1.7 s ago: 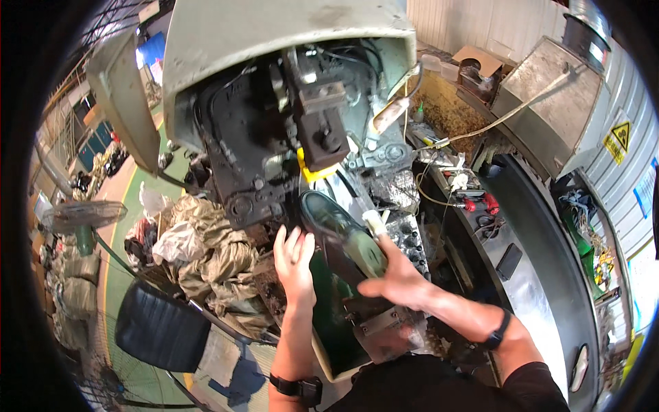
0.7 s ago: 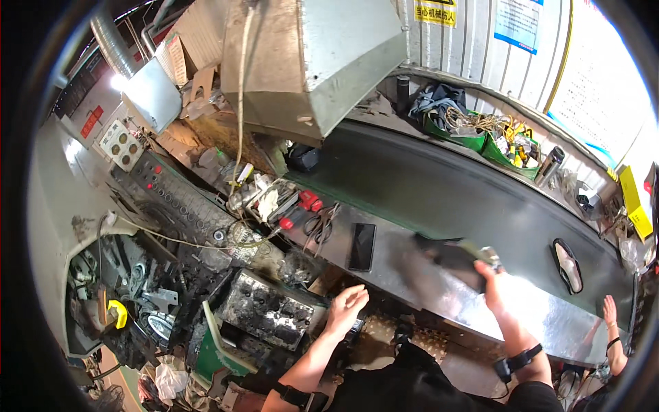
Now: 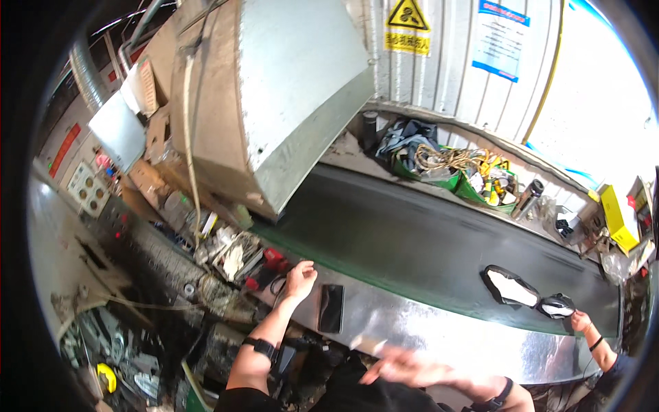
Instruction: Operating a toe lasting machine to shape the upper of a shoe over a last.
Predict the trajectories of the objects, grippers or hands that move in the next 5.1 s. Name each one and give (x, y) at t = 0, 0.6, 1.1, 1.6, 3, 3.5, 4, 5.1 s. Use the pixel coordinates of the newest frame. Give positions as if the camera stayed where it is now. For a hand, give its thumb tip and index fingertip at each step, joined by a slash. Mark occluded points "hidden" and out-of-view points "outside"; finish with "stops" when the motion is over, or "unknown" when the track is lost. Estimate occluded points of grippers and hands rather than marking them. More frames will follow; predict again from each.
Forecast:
black leather shoe upper: hidden hidden (378, 252) (400, 271) (439, 328) (383, 321) (405, 352) (230, 401)
green shoe last with white insole: hidden hidden hidden hidden (391, 314) (396, 330) (419, 363) outside
left hand: (313, 273)/(309, 265) (277, 227)/(269, 220) (317, 198)/(311, 201) (299, 198)/(292, 197) (402, 318)/(403, 324) (373, 278)/(367, 279) (405, 318)/(388, 312) outside/(154, 407)
right hand: (390, 363)/(373, 359) (335, 303)/(315, 310) (389, 262)/(409, 264) (431, 281)/(426, 281) (454, 350)/(457, 340) (391, 359)/(414, 334) (416, 389)/(426, 365) outside/(197, 405)

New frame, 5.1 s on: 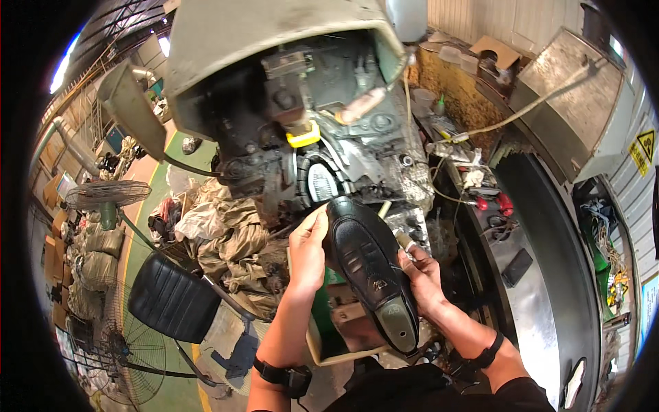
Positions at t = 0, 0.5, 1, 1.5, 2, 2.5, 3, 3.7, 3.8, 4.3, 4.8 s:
black leather shoe upper: (369, 268) (331, 229) (367, 239) (476, 317) (532, 329) (541, 333) (557, 339) (586, 305) (579, 305) (570, 293) (560, 299)
green shoe last with white insole: (385, 304) (345, 262) (388, 271) (482, 342) (529, 345) (552, 344) (595, 311) stops
left hand: (325, 212)/(336, 205) (288, 220)/(302, 216) (348, 254)/(344, 253) (448, 326)/(445, 318) (494, 332)/(490, 327) (495, 321)/(490, 319) (541, 297)/(533, 302) (582, 288)/(582, 284) (573, 295)/(577, 285) (565, 251)/(572, 256) (555, 275)/(562, 259)
right hand: (402, 252)/(396, 243) (358, 222)/(357, 212) (392, 237)/(372, 234) (494, 322)/(490, 316) (542, 341)/(543, 343) (513, 362)/(539, 358) (547, 366)/(567, 359) (592, 359)/(583, 342) (585, 353)/(572, 335) (549, 348)/(577, 334) (544, 357)/(554, 352)

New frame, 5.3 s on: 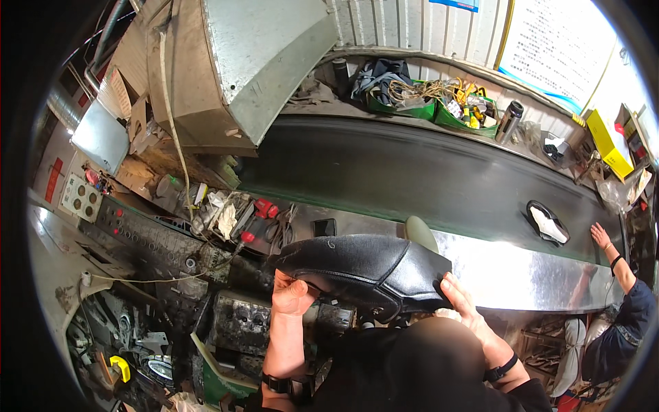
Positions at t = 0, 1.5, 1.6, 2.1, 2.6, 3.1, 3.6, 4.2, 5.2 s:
black leather shoe upper: (362, 274) (329, 243) (327, 245) (322, 243) (376, 179) (365, 194) (337, 195) (364, 207) (366, 239)
green shoe last with white insole: (421, 235) (421, 235) (421, 235) (421, 235) (421, 235) (421, 235) (425, 244) (481, 246) (481, 246)
left hand: (300, 289)/(306, 248) (342, 293)/(345, 262) (342, 297)/(346, 267) (295, 277)/(308, 239) (379, 263)/(384, 254) (396, 266)/(395, 241) (365, 267)/(361, 244) (385, 262)/(378, 238) (272, 182)/(263, 173)
right hand: (430, 312)/(427, 311) (424, 282)/(444, 225) (423, 285)/(445, 227) (422, 290)/(422, 257) (455, 266)/(453, 214) (443, 261)/(441, 220) (427, 282)/(449, 246) (449, 266)/(457, 227) (419, 275)/(423, 265)

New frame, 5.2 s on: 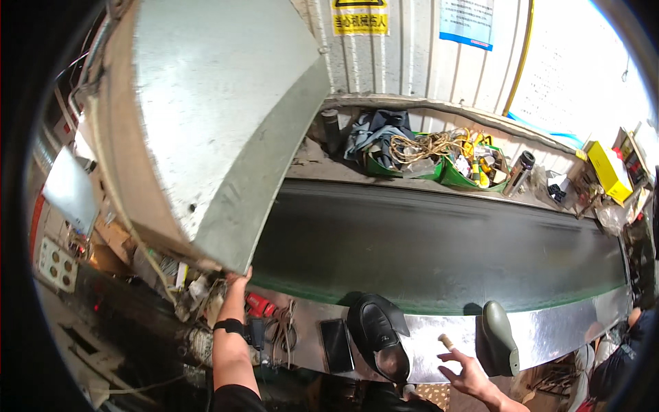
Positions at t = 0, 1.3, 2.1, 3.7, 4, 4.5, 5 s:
green shoe last with white insole: (499, 336) (499, 336) (508, 376) hidden hidden outside outside
black leather shoe upper: hidden (512, 354) (505, 362) hidden hidden hidden outside
left hand: (250, 266)/(237, 253) (489, 313)/(491, 323) (490, 331)/(470, 324) unknown
right hand: (440, 370)/(443, 358) (500, 399)/(498, 389) (492, 398)/(508, 374) outside outside outside outside

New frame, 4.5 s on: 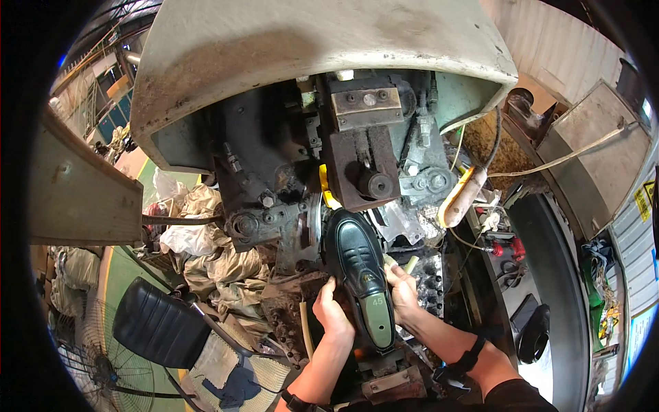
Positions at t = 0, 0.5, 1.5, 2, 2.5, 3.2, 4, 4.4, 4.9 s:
green shoe last with white insole: (373, 306) (368, 307) (366, 306) (366, 306) (366, 306) (360, 289) stops
left hand: (331, 279)/(338, 280) (331, 276)/(337, 273) (284, 327)/(280, 321) (284, 362)/(278, 360) (288, 339)/(287, 334) (376, 303)/(333, 277) stops
right hand: (384, 267)/(380, 258) (382, 262)/(381, 254) (444, 296)/(455, 288) (436, 325)/(445, 322) (453, 296)/(454, 294) (398, 311)/(402, 296) (396, 308)/(396, 295) (400, 305)/(398, 296) (403, 306)/(402, 297)

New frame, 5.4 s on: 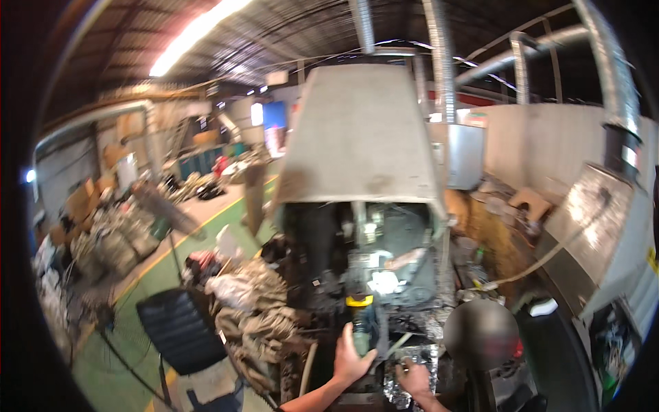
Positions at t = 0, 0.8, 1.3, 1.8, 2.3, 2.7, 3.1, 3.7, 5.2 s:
green shoe last with white insole: (360, 338) (367, 338) (370, 361) outside outside hidden hidden hidden hidden
black leather shoe upper: (362, 323) (371, 324) (362, 351) (391, 394) outside hidden hidden hidden hidden
green shoe last with white insole: (543, 307) (543, 307) (543, 307) (543, 307) (543, 307) (543, 307) (543, 307) (549, 314) outside
left hand: (375, 352)/(348, 325) (368, 345)/(359, 327) (344, 323)/(339, 318) (377, 355)/(382, 349) (486, 386)/(488, 391) outside (482, 398)/(484, 393) (537, 340)/(539, 331) outside
right hand: (396, 367)/(402, 362) (358, 364)/(385, 328) (359, 388)/(385, 354) outside/(410, 396) outside unknown

